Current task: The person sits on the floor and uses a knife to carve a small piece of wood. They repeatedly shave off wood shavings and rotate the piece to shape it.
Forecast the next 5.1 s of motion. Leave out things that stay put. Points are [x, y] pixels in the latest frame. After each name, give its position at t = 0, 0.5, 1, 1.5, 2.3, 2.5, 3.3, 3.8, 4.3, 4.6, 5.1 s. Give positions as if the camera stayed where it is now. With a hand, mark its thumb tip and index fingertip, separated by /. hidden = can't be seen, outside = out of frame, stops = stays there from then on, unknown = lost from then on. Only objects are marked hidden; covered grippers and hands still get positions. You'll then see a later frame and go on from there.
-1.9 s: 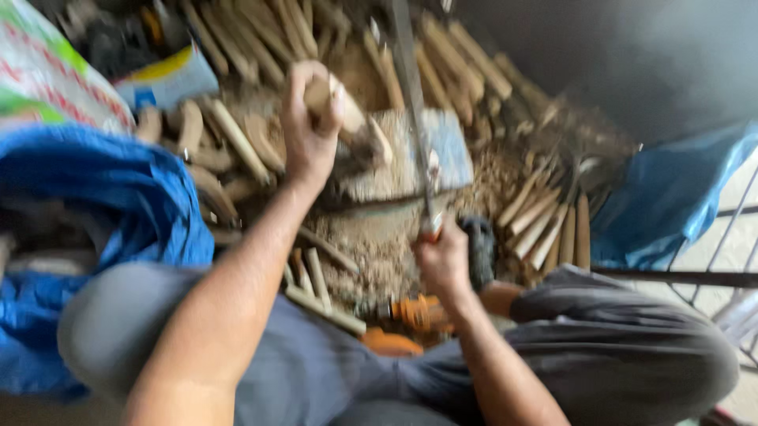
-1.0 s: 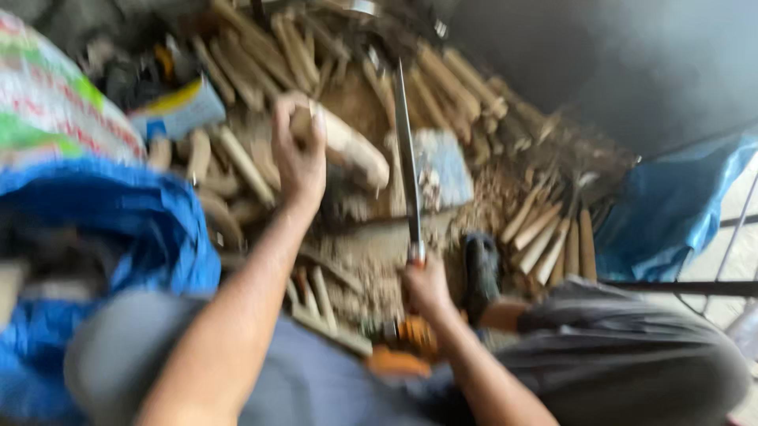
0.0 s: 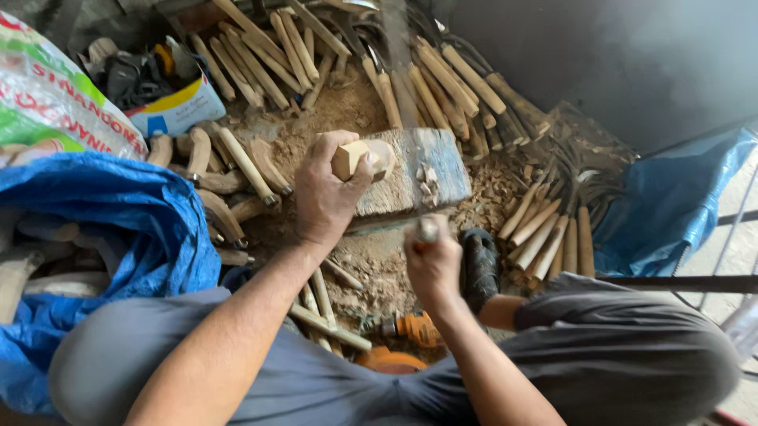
curved rough-carved wooden handle blank: [364, 160] [368, 173] [365, 166] [360, 161] [352, 159] [357, 164] [351, 149] [354, 143] [351, 159] [346, 145] [346, 147]
large knife with reddish-brown handle: [411, 130] [438, 154] [429, 154] [440, 138] [413, 135] [459, 129] [443, 130] [446, 132] [403, 139] [391, 150] [390, 151]
left hand: [368, 160]/[353, 150] [379, 175]/[359, 161] [376, 171]/[353, 154] [375, 171]/[353, 155] [371, 171]/[343, 147] [363, 164]/[344, 153] [369, 150]/[350, 128] [365, 151]/[346, 125] [364, 145]/[344, 121] [357, 162]/[341, 141] [353, 158]/[332, 127]
right hand: [411, 235]/[414, 235] [416, 242]/[417, 243] [412, 244]/[420, 241] [414, 236]/[413, 234] [411, 257]/[414, 248] [423, 234]/[424, 239] [420, 234]/[431, 231] [429, 234]/[443, 237] [414, 248]/[426, 247] [416, 260]/[417, 252] [413, 257]/[412, 251]

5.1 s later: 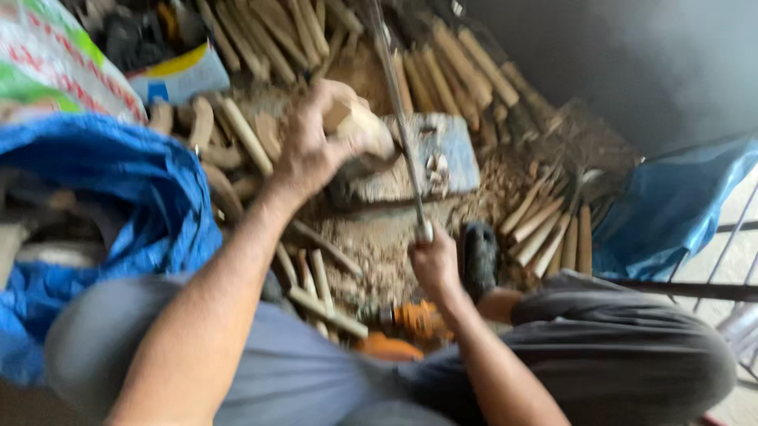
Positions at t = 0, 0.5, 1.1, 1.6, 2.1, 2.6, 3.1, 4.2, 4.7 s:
curved rough-carved wooden handle blank: [361, 128] [362, 126] [360, 132] [358, 155] [382, 167] [428, 154] [427, 158] [398, 164] [391, 173]
large knife with reddish-brown handle: [403, 136] [421, 147] [417, 155] [390, 143] [393, 200] stops
left hand: [369, 139]/[348, 106] [365, 136]/[350, 113] [356, 122]/[343, 94] [305, 99]/[312, 117] [342, 122]/[376, 114] [405, 178]/[418, 158] [425, 222]/[420, 164] [339, 139]/[351, 132] [341, 142]/[357, 138]
right hand: [419, 245]/[418, 239] [427, 240]/[426, 239] [405, 237]/[409, 221] [403, 237]/[421, 215] [404, 243]/[406, 195] [429, 237]/[445, 190] [426, 245]/[442, 203] [439, 238]/[435, 198] [417, 246]/[413, 207]

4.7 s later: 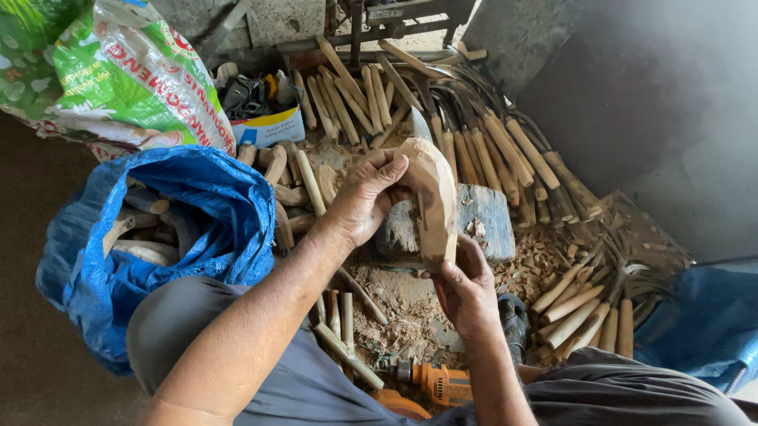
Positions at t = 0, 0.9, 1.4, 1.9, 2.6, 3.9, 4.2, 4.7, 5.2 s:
curved rough-carved wooden handle blank: [434, 195] [440, 212] [424, 217] [404, 233] [407, 234] [407, 223] [400, 218] [395, 234] [395, 228]
large knife with reddish-brown handle: [422, 204] [422, 204] [422, 204] [453, 175] [446, 174] [484, 173] [453, 182] [463, 162] [448, 172]
left hand: [399, 160]/[411, 162] [418, 171]/[437, 178] [415, 200]/[422, 205] [425, 241]/[408, 223] [434, 223]/[421, 223] [427, 226]/[417, 219] [411, 224]/[402, 216] [410, 235]/[402, 232] [407, 240]/[399, 219]
right hand: [447, 263]/[448, 233] [422, 269]/[461, 236] [402, 285]/[434, 243] [437, 274]/[448, 259] [438, 282]/[448, 278] [456, 263]/[469, 267] [432, 288]/[438, 284] [447, 260]/[460, 259] [441, 272]/[453, 268]

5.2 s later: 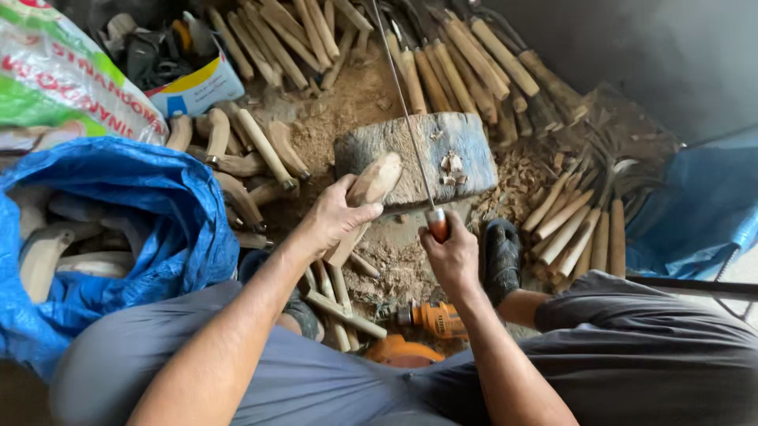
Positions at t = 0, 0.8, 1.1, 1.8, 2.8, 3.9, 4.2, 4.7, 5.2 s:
curved rough-carved wooden handle blank: [365, 204] [372, 203] [375, 209] [377, 201] [405, 196] [411, 157] [404, 161] [403, 162] [397, 174]
large knife with reddish-brown handle: [411, 130] [399, 136] [416, 131] [407, 140] [361, 113] stops
left hand: [380, 216]/[368, 191] [388, 196]/[370, 194] [391, 195]/[371, 177] [380, 216]/[383, 179] [399, 218]/[403, 182] [378, 143]/[400, 136] [369, 141]/[397, 130] [371, 157]/[399, 150] [364, 146]/[385, 124]
right hand: [425, 237]/[436, 230] [426, 249]/[431, 247] [427, 234]/[438, 227] [427, 236]/[444, 214] [440, 209]/[441, 185] [408, 249]/[425, 193] [405, 251]/[419, 197] [407, 254]/[424, 200] [398, 272]/[424, 221]

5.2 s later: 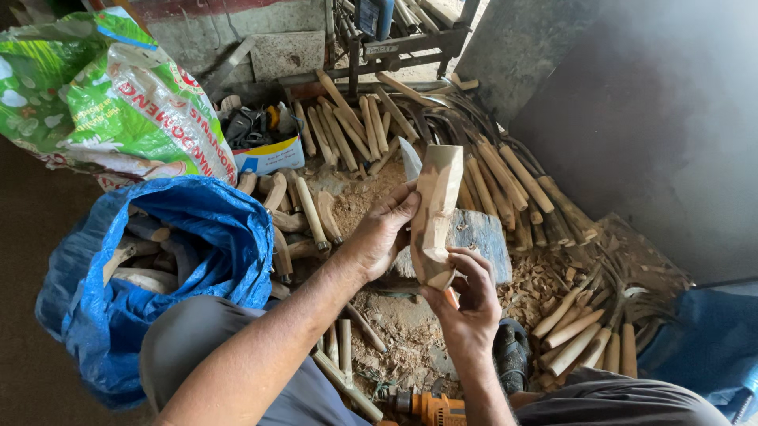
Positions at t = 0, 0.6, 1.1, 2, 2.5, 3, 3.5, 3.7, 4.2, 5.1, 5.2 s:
curved rough-carved wooden handle blank: [435, 215] [415, 213] [436, 230] [409, 205] [415, 188] [414, 179] [417, 180] [413, 179] [417, 182] [424, 183] [425, 175]
large knife with reddish-brown handle: [411, 163] [411, 163] [411, 163] [437, 214] [488, 181] [474, 181] [482, 183] [431, 186] [436, 187] [463, 169] [527, 169]
left hand: [414, 190]/[431, 180] [394, 183]/[431, 194] [417, 208]/[431, 201] [400, 198]/[394, 173] [396, 144]/[405, 153] [396, 147]/[399, 160] [404, 141]/[408, 151] [404, 144]/[405, 163] [408, 143]/[409, 166] [417, 142]/[415, 154] [413, 140]/[415, 152]
right hand: [422, 292]/[450, 256] [431, 282]/[435, 250] [425, 290]/[456, 248] [451, 297]/[462, 260] [448, 288]/[460, 293] [445, 292]/[457, 294] [446, 285]/[460, 290] [424, 290]/[431, 286] [431, 291]/[437, 286] [444, 290]/[451, 279] [462, 274]/[479, 271]

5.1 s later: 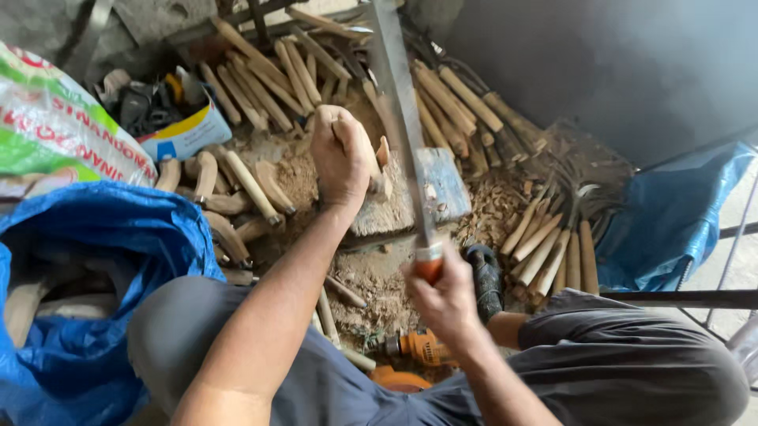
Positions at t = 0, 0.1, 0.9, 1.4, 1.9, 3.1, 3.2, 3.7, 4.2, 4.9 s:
curved rough-carved wooden handle blank: [365, 156] [364, 144] [355, 141] [365, 146] [358, 152] [363, 155] [354, 135] [363, 150] [357, 153] [347, 150]
large knife with reddish-brown handle: [406, 136] [480, 126] [376, 143] [393, 144] [478, 132] [522, 149] [380, 146] [469, 148] [518, 134] [378, 160]
left hand: [344, 108]/[346, 123] [339, 106]/[345, 120] [348, 106]/[352, 120] [338, 108]/[342, 120] [338, 105]/[344, 119] [331, 92]/[337, 108] [333, 97]/[341, 110] [331, 103]/[340, 118] [333, 102]/[339, 116] [330, 92]/[335, 112]
right hand: [414, 268]/[419, 256] [430, 251]/[447, 245] [396, 249]/[397, 248] [404, 253]/[410, 249] [417, 252]/[426, 247] [428, 241]/[430, 244] [402, 261]/[403, 258] [421, 241]/[423, 245] [419, 249]/[427, 256] [393, 272]/[393, 260]

